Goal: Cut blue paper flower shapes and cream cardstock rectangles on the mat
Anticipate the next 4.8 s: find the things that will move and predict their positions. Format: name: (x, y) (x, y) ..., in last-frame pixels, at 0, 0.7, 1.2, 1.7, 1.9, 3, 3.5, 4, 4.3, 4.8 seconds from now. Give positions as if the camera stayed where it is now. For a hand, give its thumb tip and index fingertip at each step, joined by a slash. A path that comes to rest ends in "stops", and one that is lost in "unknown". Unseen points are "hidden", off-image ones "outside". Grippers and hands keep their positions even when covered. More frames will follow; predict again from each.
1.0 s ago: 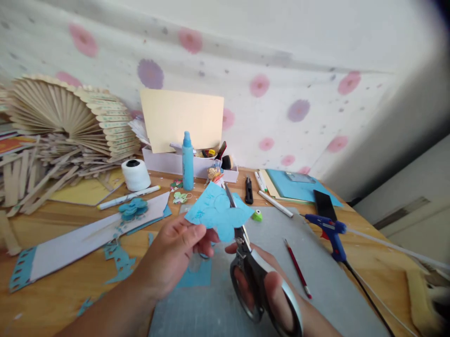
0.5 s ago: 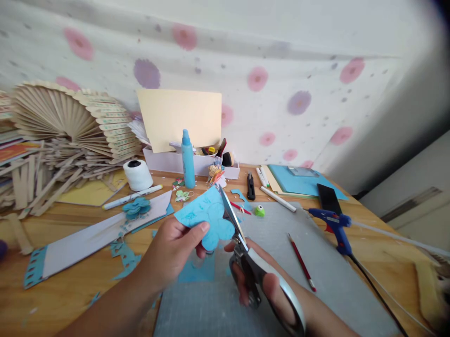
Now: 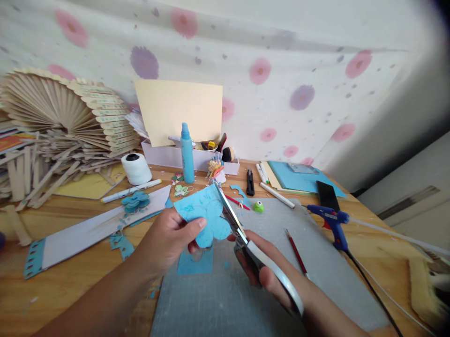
blue paper flower: (211, 223) (206, 223) (200, 218) (203, 213) (203, 212) (204, 218) (206, 219) (204, 219) (202, 217) (197, 214)
left hand: (208, 222)/(204, 233) (203, 220)/(197, 234) (196, 209)/(191, 223) (210, 215)/(207, 220) (207, 216)/(206, 222) (206, 221)/(202, 231) (209, 221)/(207, 233) (207, 221)/(203, 232) (206, 220)/(202, 229) (202, 215)/(198, 223)

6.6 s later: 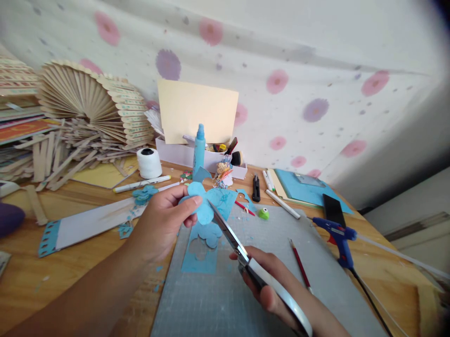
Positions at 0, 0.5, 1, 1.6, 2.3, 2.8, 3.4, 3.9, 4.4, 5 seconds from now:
silver scissors: (245, 260) (246, 258) (247, 255) (249, 250) hidden hidden (249, 249) stops
blue paper flower: (199, 204) (201, 203) (207, 206) (213, 213) (220, 220) (220, 220) (215, 214) (209, 208) (212, 214) (208, 210)
left hand: (201, 198)/(196, 210) (203, 197)/(201, 208) (209, 201)/(206, 208) (218, 214)/(215, 223) (228, 220)/(223, 244) (226, 219)/(219, 240) (221, 214)/(219, 230) (211, 205)/(211, 218) (215, 213)/(210, 228) (209, 208)/(203, 221)

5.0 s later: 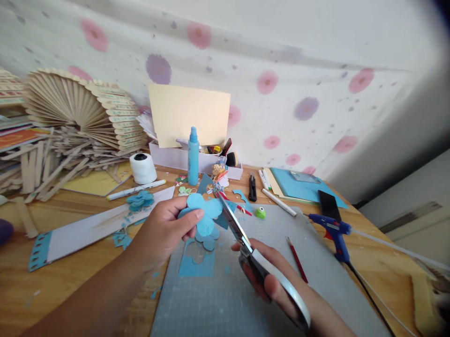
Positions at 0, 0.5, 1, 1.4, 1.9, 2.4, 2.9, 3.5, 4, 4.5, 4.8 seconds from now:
silver scissors: (247, 248) (246, 250) (244, 254) (243, 257) (250, 236) (271, 224) (274, 224) (272, 227) (285, 221) (286, 218) (278, 217)
blue paper flower: (202, 213) (196, 209) (192, 207) (191, 206) (193, 204) (233, 235) (231, 231) (239, 243) (255, 219) (256, 219) (251, 224)
blue paper offcut: (214, 192) (196, 177) (194, 177) (197, 178) (189, 250) (189, 250) (189, 250) (189, 250) (191, 240) (204, 251) (207, 252)
left hand: (203, 211)/(198, 225) (196, 205)/(186, 218) (193, 200)/(181, 214) (190, 198)/(185, 208) (188, 195)/(181, 209) (232, 236)/(225, 248) (230, 236)/(221, 241) (219, 235)/(213, 238) (185, 261)/(185, 253) (196, 268)/(201, 259) (194, 271)/(201, 253)
right hand: (272, 286)/(232, 252) (272, 287)/(232, 258) (268, 289)/(231, 262) (266, 289)/(229, 265) (268, 256)/(240, 241) (252, 238)/(255, 219) (255, 240)/(261, 223) (257, 243)/(261, 226) (269, 225)/(272, 209) (271, 222)/(270, 207) (264, 224)/(264, 211)

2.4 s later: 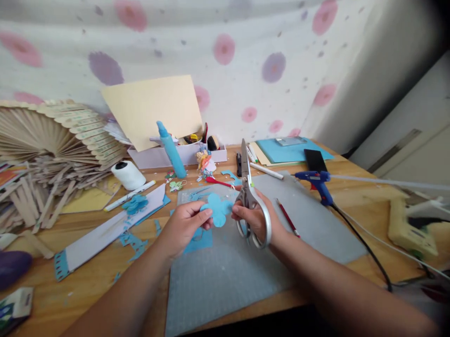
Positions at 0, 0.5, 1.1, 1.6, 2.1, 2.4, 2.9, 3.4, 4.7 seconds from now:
silver scissors: (248, 192) (250, 190) (249, 194) (263, 186) (264, 183) (258, 184) (257, 186) stops
blue paper flower: (217, 210) (213, 207) (221, 215) (236, 191) (239, 191) (236, 197) (235, 199) stops
blue paper offcut: (196, 238) (196, 238) (196, 238) (191, 225) (203, 231) (205, 231) (200, 234) stops
long white paper strip: (112, 230) (112, 230) (112, 230) (112, 230) (112, 230) (112, 230) (101, 231) (131, 222) (96, 233)
left hand: (215, 211)/(212, 222) (211, 211)/(206, 218) (199, 213)/(200, 217) (187, 242)/(185, 236) (195, 244)/(199, 237) (195, 248)/(199, 232) (164, 204)/(168, 201) (161, 202)/(160, 191) (163, 194)/(160, 195)
right hand: (231, 208)/(235, 192) (234, 208)/(240, 193) (237, 211)/(240, 196) (248, 193)/(251, 179) (250, 190)/(251, 178) (245, 194)/(247, 183) (243, 193)/(245, 183) stops

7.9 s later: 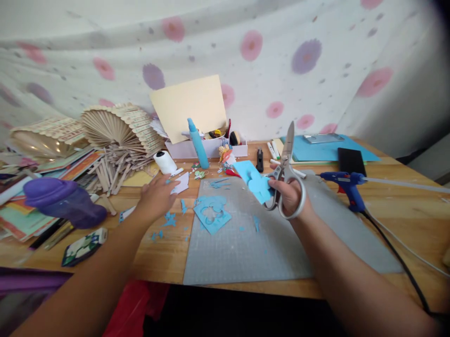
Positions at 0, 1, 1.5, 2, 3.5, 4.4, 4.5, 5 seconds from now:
silver scissors: (285, 170) (274, 177) (266, 180) (264, 180) (276, 176) (269, 179) stops
blue paper flower: (260, 185) (244, 191) (240, 195) (241, 196) (249, 188) (242, 194) stops
blue paper squares: (250, 176) (233, 187) (235, 192) (237, 193) (235, 185) (238, 189) stops
long white paper strip: (176, 186) (152, 202) stops
left hand: (184, 195)/(188, 186) (233, 187)/(227, 195) (232, 190)/(231, 198) (228, 190)/(234, 191) (223, 187)/(220, 195) (232, 192)/(229, 206) stops
right hand: (268, 181)/(268, 168) (257, 189)/(262, 172) (250, 192)/(256, 177) (249, 191)/(253, 179) (259, 186)/(265, 174) unknown

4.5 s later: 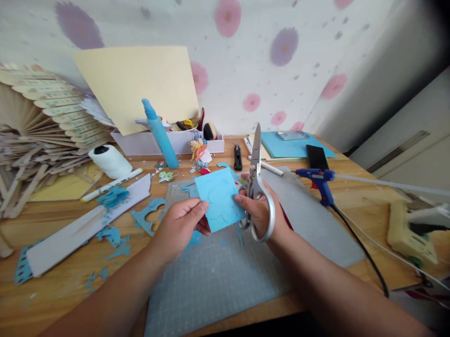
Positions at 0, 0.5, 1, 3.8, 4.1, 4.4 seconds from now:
silver scissors: (254, 183) (257, 182) (256, 183) hidden hidden (214, 221)
blue paper flower: (224, 205) (225, 202) (223, 202) (154, 178) (151, 178) (145, 177)
blue paper squares: (219, 199) (223, 198) (222, 197) (154, 179) (150, 178) (146, 177)
left hand: (211, 203)/(208, 222) (211, 206)/(208, 219) (211, 207)/(205, 219) (167, 193)/(166, 200) (165, 192)/(162, 199) (164, 192)/(159, 200)

